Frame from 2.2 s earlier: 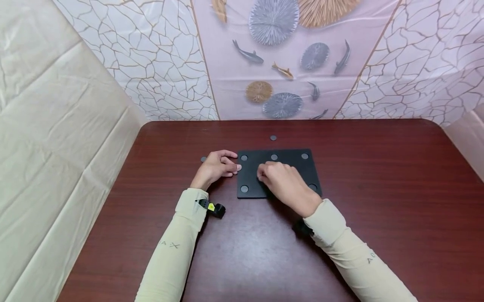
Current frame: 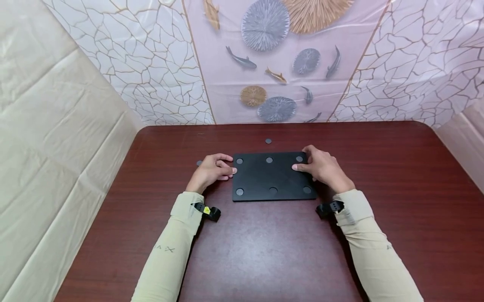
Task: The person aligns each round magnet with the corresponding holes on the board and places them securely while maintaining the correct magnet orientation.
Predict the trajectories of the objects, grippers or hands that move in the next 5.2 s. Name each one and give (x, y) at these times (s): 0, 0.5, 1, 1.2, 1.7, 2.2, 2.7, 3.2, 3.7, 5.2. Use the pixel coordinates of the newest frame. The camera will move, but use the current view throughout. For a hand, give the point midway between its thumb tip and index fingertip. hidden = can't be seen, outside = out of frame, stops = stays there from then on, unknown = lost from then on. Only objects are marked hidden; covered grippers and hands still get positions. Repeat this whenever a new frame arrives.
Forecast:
left hand: (240, 166) (240, 166) (237, 162) (228, 156) (218, 152) (219, 150) (227, 148) (242, 141) (257, 142) (273, 142)

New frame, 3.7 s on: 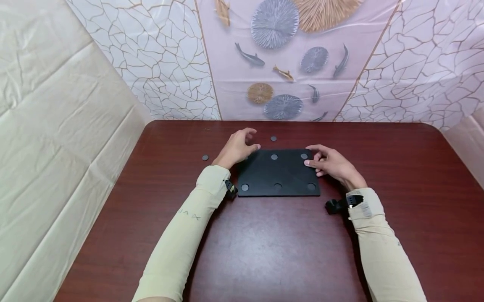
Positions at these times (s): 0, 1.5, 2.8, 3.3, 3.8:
round gray magnet: (274, 138) (274, 139) (276, 149) (280, 160) (279, 177)
left hand: (262, 138) (278, 140) (282, 149) (285, 160) (283, 177)

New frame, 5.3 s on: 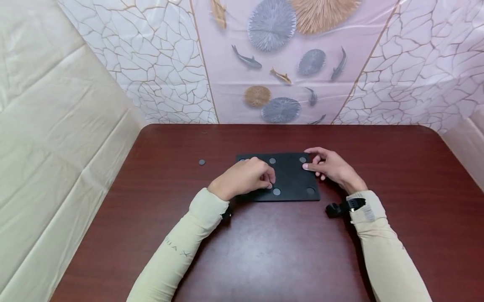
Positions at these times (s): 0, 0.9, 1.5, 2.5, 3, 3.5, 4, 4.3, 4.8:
left hand: (276, 186) (245, 163) (225, 150) (207, 162) (207, 163) (207, 162) (210, 160) (211, 161) (215, 161)

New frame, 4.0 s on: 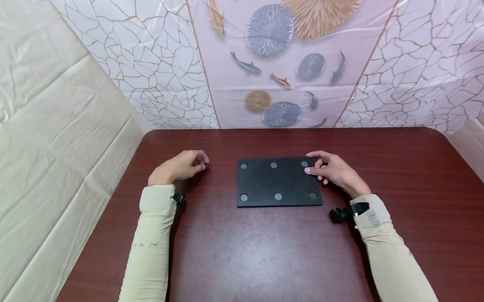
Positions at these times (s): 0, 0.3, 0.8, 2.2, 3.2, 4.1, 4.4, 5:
round gray magnet: (206, 165) (207, 166) (210, 165) (227, 167) (241, 167) (251, 168) (255, 168) (262, 171)
left hand: (211, 165) (212, 166) (216, 166) (233, 169) (247, 168) (256, 168) (260, 168) (267, 170)

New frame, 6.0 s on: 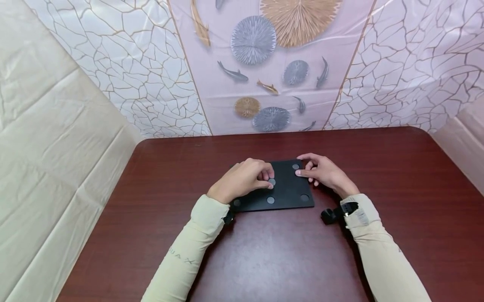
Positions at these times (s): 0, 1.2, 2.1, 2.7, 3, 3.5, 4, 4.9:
round gray magnet: (271, 182) (294, 189) (302, 196) (305, 198) stops
left hand: (277, 183) (299, 188) (305, 195) (307, 195) (307, 195) (308, 195) (298, 184) (261, 170)

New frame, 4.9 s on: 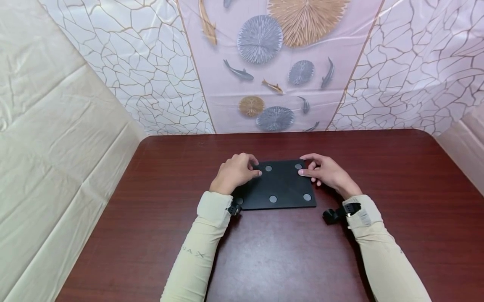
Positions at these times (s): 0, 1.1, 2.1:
left hand: (263, 169) (244, 170) (247, 172)

